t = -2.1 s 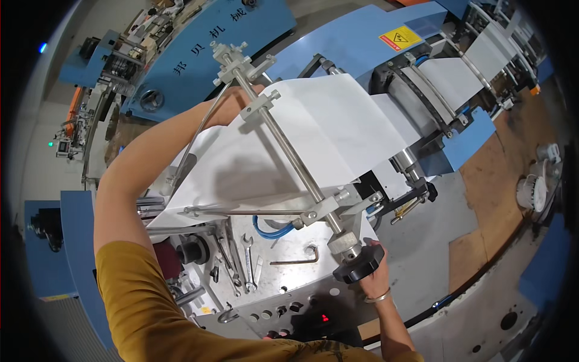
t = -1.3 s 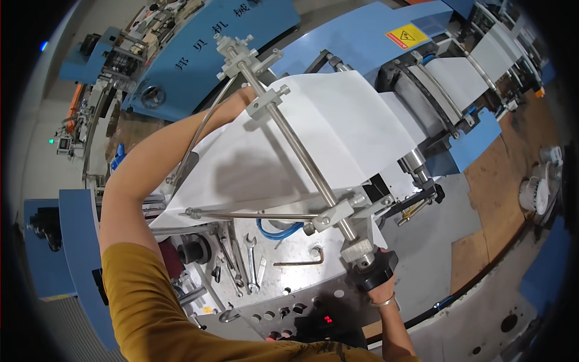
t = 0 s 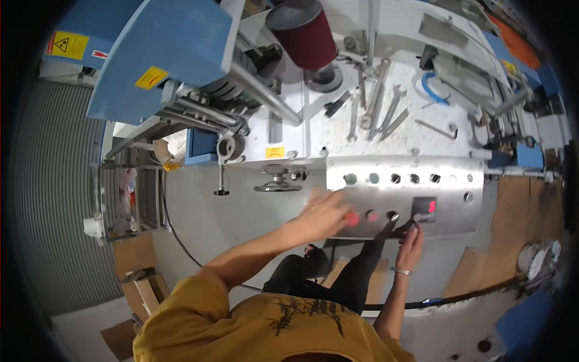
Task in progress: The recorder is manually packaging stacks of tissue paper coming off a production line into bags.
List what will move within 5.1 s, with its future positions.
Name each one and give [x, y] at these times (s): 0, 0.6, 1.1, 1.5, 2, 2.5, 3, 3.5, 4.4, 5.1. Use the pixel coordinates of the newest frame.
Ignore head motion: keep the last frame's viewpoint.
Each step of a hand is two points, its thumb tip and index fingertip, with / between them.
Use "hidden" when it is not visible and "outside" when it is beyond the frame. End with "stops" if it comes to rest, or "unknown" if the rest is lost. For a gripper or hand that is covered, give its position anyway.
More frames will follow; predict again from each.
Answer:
red-lidded can: hidden hidden [117, 125] [117, 125] [117, 125] [132, 106] [135, 111] stops
long row of folded white tissues: hidden [152, 107] [152, 107] [152, 107] [152, 107] [151, 116] [157, 112] [165, 108] [166, 111] [159, 114]
left hand: [343, 223]/[347, 208] [237, 283]/[239, 274] [209, 257]/[208, 255] [168, 227]/[163, 226] [120, 150]/[116, 144] [138, 114]/[134, 105] [128, 123]/[140, 122] [129, 122]/[140, 118] [126, 123]/[137, 119] [128, 127]/[136, 118]
right hand: [413, 229]/[416, 223] [290, 234]/[300, 238] [265, 223]/[266, 223] [159, 180]/[160, 175] [122, 143]/[119, 135] [131, 140]/[129, 135] [126, 142]/[122, 136] [162, 115]/[167, 105] [162, 105]/[180, 103] [146, 118]/[166, 110]

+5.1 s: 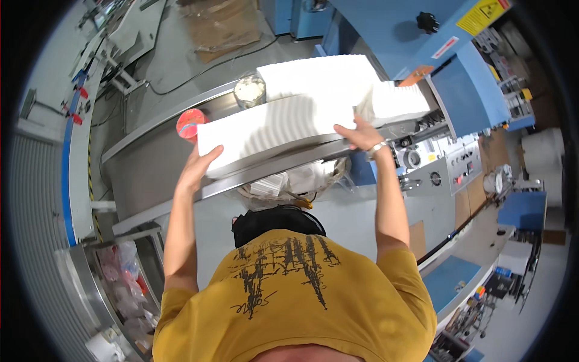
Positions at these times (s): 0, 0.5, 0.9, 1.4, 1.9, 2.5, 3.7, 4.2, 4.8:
red-lidded can: [191, 125] [191, 125] [191, 125] [191, 125] [179, 122] [320, 90] [345, 121] stops
long row of folded white tissues: [276, 129] [244, 141] [192, 161] [205, 151] [195, 156] [212, 146] [208, 154] [193, 161] [160, 143]
left hand: [222, 149]/[212, 135] [180, 163]/[176, 155] unknown
right hand: [334, 128]/[345, 121] [300, 109]/[310, 109] [223, 138]/[247, 118] [245, 121]/[264, 108] [174, 137]/[187, 111] [306, 99]/[337, 76] [243, 130]/[267, 131] [211, 150]/[235, 137] [167, 142]/[178, 119]

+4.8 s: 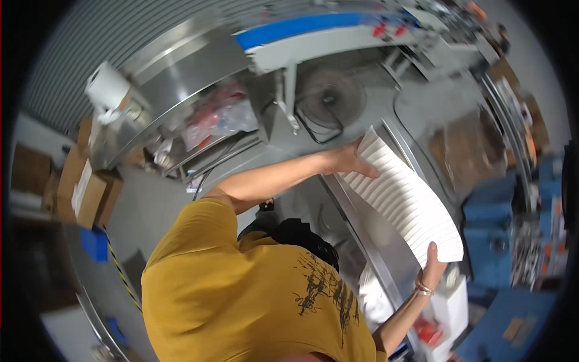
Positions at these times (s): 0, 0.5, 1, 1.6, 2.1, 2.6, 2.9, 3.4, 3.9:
long row of folded white tissues: [407, 197] [227, 77] [178, 80] [182, 81] [176, 91] [179, 85] [177, 72] [177, 69] [175, 65]
left hand: [374, 172]/[372, 147] [187, 87]/[190, 81] [156, 95]/[153, 115] [224, 80]/[231, 82] [232, 70]/[238, 73] [242, 56]/[236, 48] [220, 60]/[207, 49] [219, 60]/[215, 50] [219, 59]/[212, 53]
right hand: [430, 241]/[440, 234] [271, 74]/[280, 65] [194, 46]/[207, 51] [144, 95]/[138, 91] [166, 59]/[158, 54] [229, 64]/[223, 58] [229, 61]/[214, 57] [229, 61]/[217, 50] [236, 52]/[236, 52]

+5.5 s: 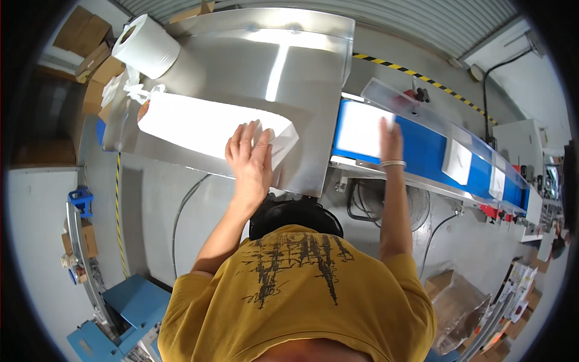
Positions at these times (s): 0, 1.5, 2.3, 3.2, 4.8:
long row of folded white tissues: [215, 127] [202, 125] [200, 125] [193, 125] [187, 123]
small white tissue stack: [364, 129] [494, 178] hidden hidden hidden
small white tissue stack: hidden [377, 132] [432, 150] [432, 150] hidden
small white tissue stack: hidden hidden [374, 129] [391, 136] hidden
left hand: [266, 148]/[268, 131] [252, 145]/[254, 132] [243, 145]/[246, 132] [240, 148]/[244, 135] [229, 147]/[234, 135]
right hand: [378, 125]/[379, 127] [387, 124]/[397, 127] [387, 124]/[409, 121] [321, 132]/[327, 108] [277, 139]/[274, 113]

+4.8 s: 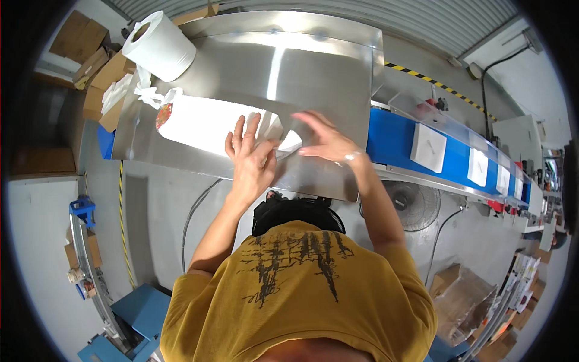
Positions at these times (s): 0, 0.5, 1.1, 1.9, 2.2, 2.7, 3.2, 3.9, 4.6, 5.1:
long row of folded white tissues: [222, 127] [219, 125] [213, 125] [210, 123] [209, 121] [212, 122] [213, 122] [206, 121] stops
small white tissue stack: [289, 144] [391, 135] [435, 141] [435, 141] [435, 141] [435, 141] hidden hidden hidden hidden
small white tissue stack: hidden hidden [312, 139] [224, 127] [234, 115] [240, 110] [370, 132] [471, 166] stops
small white tissue stack: hidden hidden hidden hidden hidden hidden hidden [256, 123] [474, 167] [474, 167]
small white tissue stack: hidden hidden hidden hidden hidden hidden hidden hidden [218, 128] [397, 139]
left hand: [268, 153]/[275, 141] [253, 145]/[257, 131] [250, 141]/[250, 124] [258, 151]/[253, 138] [258, 151]/[255, 138] [257, 155]/[262, 140] [252, 143]/[249, 128] [241, 139]/[238, 123] [245, 145]/[249, 134] [234, 140]/[238, 125]
right hand: [313, 145]/[311, 119] [401, 131]/[414, 130] [339, 131]/[336, 126] [278, 139]/[273, 130] [277, 141]/[279, 126] [282, 144]/[286, 122] [390, 133]/[392, 133] [292, 147]/[293, 136] [277, 145]/[273, 117] [409, 140]/[431, 139]

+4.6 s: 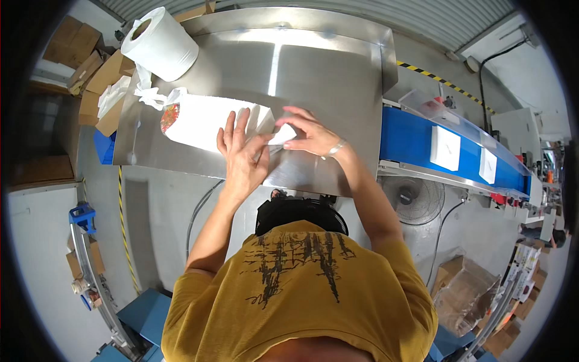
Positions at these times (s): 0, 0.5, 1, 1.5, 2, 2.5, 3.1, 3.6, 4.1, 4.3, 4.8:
long row of folded white tissues: [217, 123] [216, 123] [213, 122] [214, 123] [215, 117] [207, 118] [209, 120] [199, 116] [206, 117] [201, 118] [201, 120]
small white tissue stack: [283, 135] [409, 138] [489, 174] [489, 174] [489, 174] [489, 174] hidden hidden hidden hidden hidden
small white tissue stack: hidden hidden [316, 132] [463, 155] [463, 155] [463, 155] [463, 155] [463, 155] hidden hidden hidden
small white tissue stack: hidden hidden hidden [210, 136] [379, 128] [483, 157] [483, 157] [483, 157] [483, 157] [483, 157] hidden
small white tissue stack: hidden hidden hidden hidden hidden [184, 126] [399, 131] [467, 150] stops
small white tissue stack: hidden hidden hidden hidden hidden hidden hidden [244, 124] [402, 129] stops
small white tissue stack: hidden hidden hidden hidden hidden hidden hidden hidden [242, 119] [250, 124] [395, 128]
left hand: [261, 146]/[266, 134] [249, 141]/[253, 125] [239, 135]/[236, 117] [246, 141]/[249, 129] [236, 131]/[236, 115] [240, 139]/[243, 127] [228, 136]/[229, 121] [224, 128]/[217, 110] [224, 133]/[227, 120] [228, 135]/[231, 121] [211, 132]/[211, 118]
right hand: [292, 145]/[287, 116] [418, 138]/[439, 136] [335, 125]/[336, 116] [320, 131]/[323, 104] [401, 126]/[400, 129] [273, 132]/[268, 109] [412, 127]/[423, 125] [279, 124]/[281, 115] [372, 114]/[384, 102] [258, 129]/[251, 108] [406, 123]/[412, 121]

